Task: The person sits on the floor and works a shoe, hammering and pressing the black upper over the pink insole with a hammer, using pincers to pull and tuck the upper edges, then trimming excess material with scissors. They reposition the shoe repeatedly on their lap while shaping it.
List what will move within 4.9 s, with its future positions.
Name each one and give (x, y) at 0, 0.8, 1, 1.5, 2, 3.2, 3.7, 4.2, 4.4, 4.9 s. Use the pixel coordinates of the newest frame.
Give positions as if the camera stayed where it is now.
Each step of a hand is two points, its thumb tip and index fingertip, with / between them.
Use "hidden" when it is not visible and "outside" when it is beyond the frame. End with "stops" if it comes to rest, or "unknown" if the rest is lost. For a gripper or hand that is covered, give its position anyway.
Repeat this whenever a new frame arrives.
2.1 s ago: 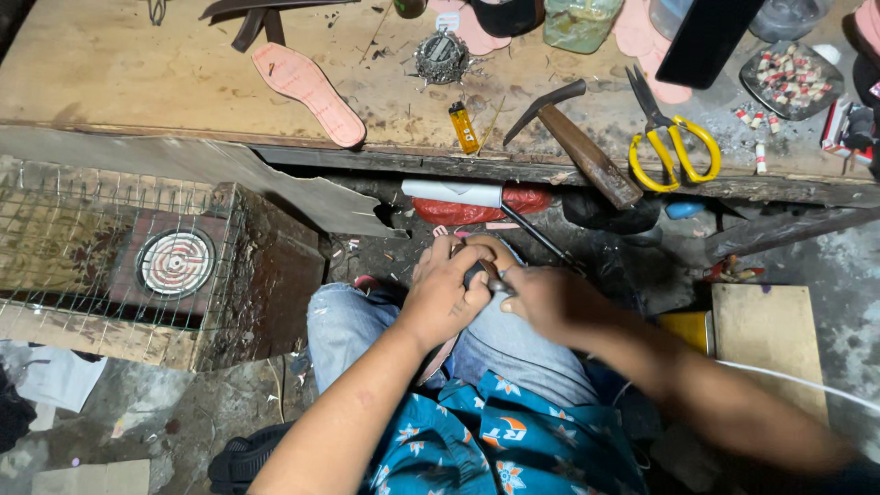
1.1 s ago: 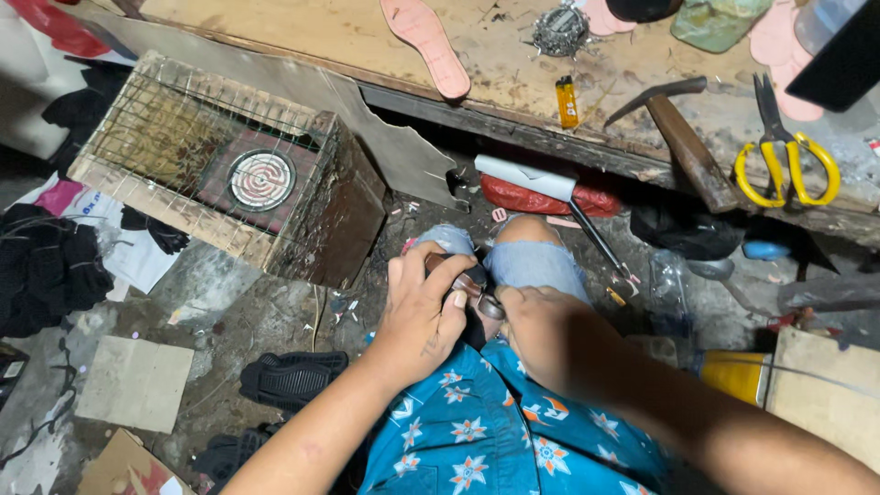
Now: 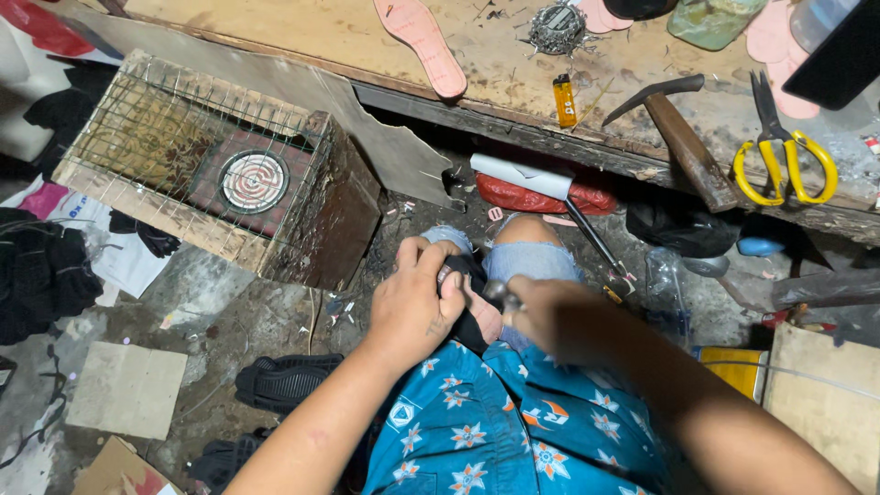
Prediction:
black shoe on a last with pink insole: (470, 302) (454, 292) (464, 284) (478, 287) (469, 281) (470, 278) (471, 266) (475, 279) (456, 273) (459, 278)
metal pincers with grey handles: (505, 298) (522, 91) (515, 73) (530, 85) stops
wooden-handled cobbler's hammer: (679, 135) (679, 135) (679, 135) (675, 122) (487, 235) (533, 237) (584, 221) (626, 262) (606, 263) (581, 284)
left hand: (457, 279)/(454, 253) (417, 286)/(407, 252) (421, 285)/(413, 254) (408, 274)/(429, 248) (422, 264)/(430, 241) (421, 262)/(428, 238) (468, 259)/(408, 201) (494, 292)/(525, 242) (501, 300)/(499, 235) (503, 304)/(503, 242)
right hand: (512, 318)/(519, 302) (521, 105)/(529, 70) (503, 80)/(519, 51) (660, 149)/(700, 116) (509, 245)/(486, 218) (518, 279)/(529, 265) (559, 259)/(564, 228) (622, 289)/(617, 286) (599, 296)/(600, 272) (588, 333)/(605, 318)

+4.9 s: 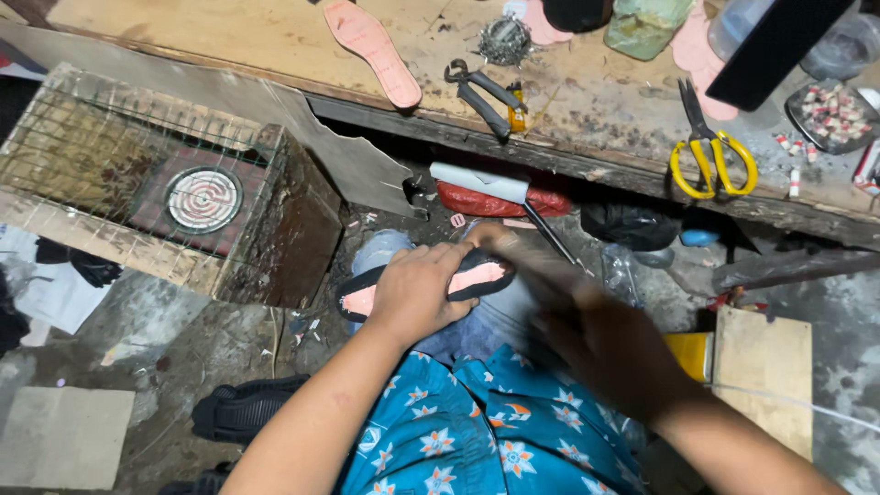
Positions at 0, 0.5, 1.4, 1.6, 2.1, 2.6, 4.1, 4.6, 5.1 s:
black shoe on a last with pink insole: (426, 285) (428, 279) (425, 276) (425, 273) (424, 272) (425, 271) (421, 272) (414, 225) (417, 230)
wooden-handled cobbler's hammer: (543, 282) (580, 264) (584, 270) (545, 264) (604, 268) (743, 288) (625, 305) (559, 218) (492, 254)
left hand: (471, 307)/(467, 247) (471, 305)/(473, 245) (473, 298)/(472, 235) (471, 300)/(473, 233) (470, 294)/(472, 231) (471, 293)/(470, 233) (490, 289)/(471, 232) (443, 251)/(398, 190) (436, 254)/(399, 189)
right hand: (553, 328)/(568, 313) (567, 300)/(571, 283) (537, 315)/(549, 304) (554, 309)/(566, 314) (572, 316)/(574, 292) (570, 319)/(577, 292) (554, 331)/(551, 318) (574, 275)/(578, 221) (507, 299)/(497, 259)

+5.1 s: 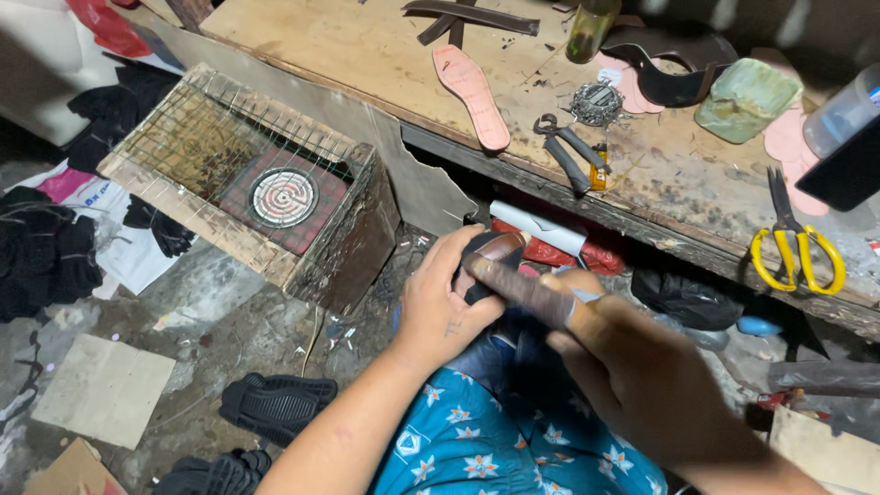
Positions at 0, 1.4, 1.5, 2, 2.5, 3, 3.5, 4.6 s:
black shoe on a last with pink insole: (488, 267) (450, 349) (450, 350) (461, 355) (451, 317) (487, 326) (467, 288) (431, 298)
wooden-handled cobbler's hammer: (567, 305) (533, 311) (533, 306) (548, 271) (596, 251) (528, 257) (545, 243) (563, 304)
left hand: (501, 293)/(479, 225) (414, 268)/(460, 273) (413, 267)/(457, 276) (430, 275)/(479, 290) (445, 293)/(447, 254) (506, 381)/(492, 282) (501, 304)/(460, 236) (475, 326)/(410, 247)
right hand: (568, 352)/(566, 310) (534, 348)/(531, 291) (542, 349)/(537, 294) (559, 313)/(552, 256) (569, 308)/(569, 280) (524, 294)/(503, 271) (522, 266)/(530, 247) (537, 335)/(535, 321)

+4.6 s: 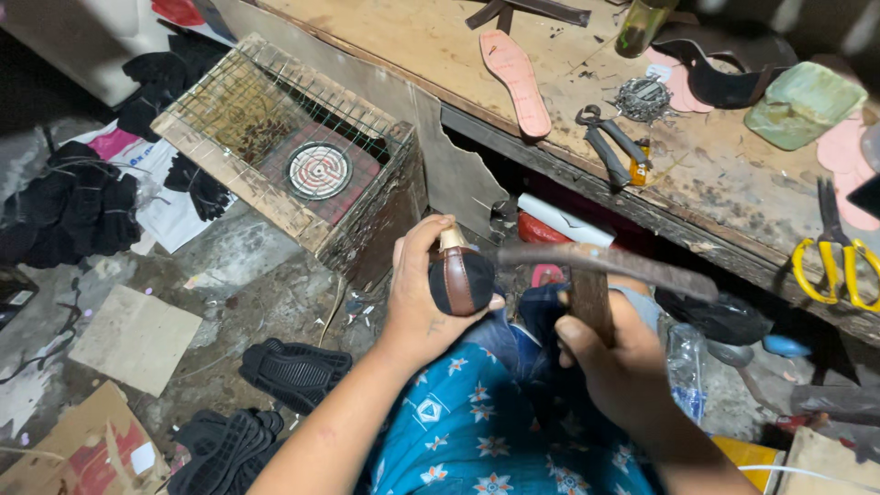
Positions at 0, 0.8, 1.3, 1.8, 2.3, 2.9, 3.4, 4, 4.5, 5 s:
black shoe on a last with pink insole: (459, 275) (499, 272) (528, 293) (526, 293) (521, 290) (544, 276) (479, 278) (529, 293) (543, 293) (532, 260)
wooden-handled cobbler's hammer: (590, 296) (572, 293) (650, 305) (644, 327) (642, 328) (683, 311) (602, 307) (603, 271) (620, 318) (686, 303)
left hand: (499, 307)/(444, 222) (484, 284)/(440, 230) (479, 278)/(465, 260) (513, 320)/(517, 280) (508, 322)/(516, 275) (520, 307)/(537, 242) (457, 241)/(507, 267) (470, 235)/(498, 243) (500, 244)/(504, 240) (561, 292)/(541, 241)
right hand: (560, 323)/(558, 310) (567, 327)/(569, 313) (631, 333)/(633, 329) (606, 344)/(623, 335) (625, 364)/(619, 382) (660, 345)/(664, 342) (582, 342)/(594, 322) (568, 304)/(581, 284) (592, 355)/(597, 345) (675, 340)/(682, 303)

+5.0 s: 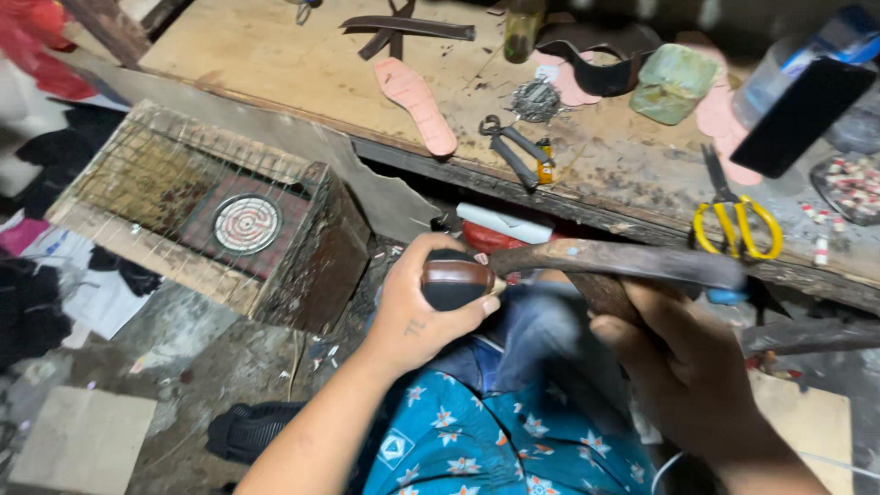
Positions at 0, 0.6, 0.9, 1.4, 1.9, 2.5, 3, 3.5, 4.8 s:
black shoe on a last with pink insole: (457, 279) (414, 287) (346, 288) (353, 350) (348, 344) (364, 351) (365, 355) (360, 351) (364, 346)
wooden-handled cobbler's hammer: (605, 289) (531, 257) (527, 240) (451, 299) (431, 296) (449, 271) (461, 312) (455, 307) (461, 302)
left hand: (489, 305)/(461, 258) (449, 311)/(419, 267) (302, 275)/(299, 249) (324, 396)/(318, 362) (324, 401)/(319, 357) (340, 407)/(334, 370) (340, 400)/(340, 370) (345, 401)/(337, 366) (353, 404)/(336, 360)
right hand: (602, 326)/(602, 289) (522, 287)/(513, 233) (515, 275)/(519, 219) (452, 320)/(453, 276) (437, 321)/(431, 280) (453, 298)/(451, 256) (461, 341)/(455, 312) (451, 329)/(451, 303) (462, 320)/(457, 285)

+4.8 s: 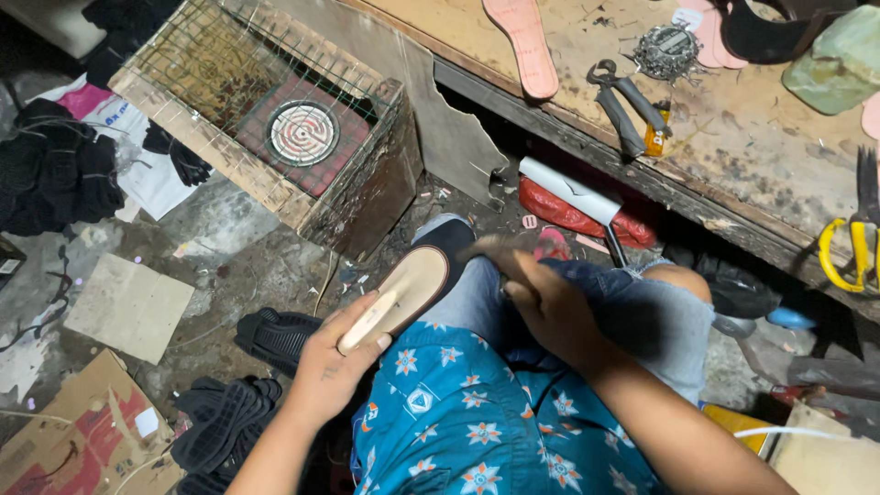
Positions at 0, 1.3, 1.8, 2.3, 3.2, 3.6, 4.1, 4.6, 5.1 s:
black shoe on a last with pink insole: (406, 287) (420, 311) (417, 300) (409, 295) (415, 295) (408, 296) (407, 315) (407, 306) (405, 294)
wooden-handled cobbler's hammer: (514, 265) (486, 259) (542, 226) (497, 261) (506, 270) (495, 314) (527, 281) (535, 236) (537, 235)
left hand: (385, 342)/(375, 295) (385, 367)/(420, 320) (387, 377)/(409, 324) (388, 360)/(401, 313) (391, 349)/(384, 306) (389, 337)/(395, 318) (363, 340)/(396, 342) (359, 335)/(391, 336) (373, 362)/(387, 323)
right hand: (512, 285)/(513, 247) (498, 292)/(493, 252) (540, 249)/(541, 214) (498, 285)/(503, 243) (507, 296)/(508, 259) (497, 343)/(474, 310) (518, 300)/(514, 277) (528, 259)/(533, 216) (542, 242)/(526, 227)

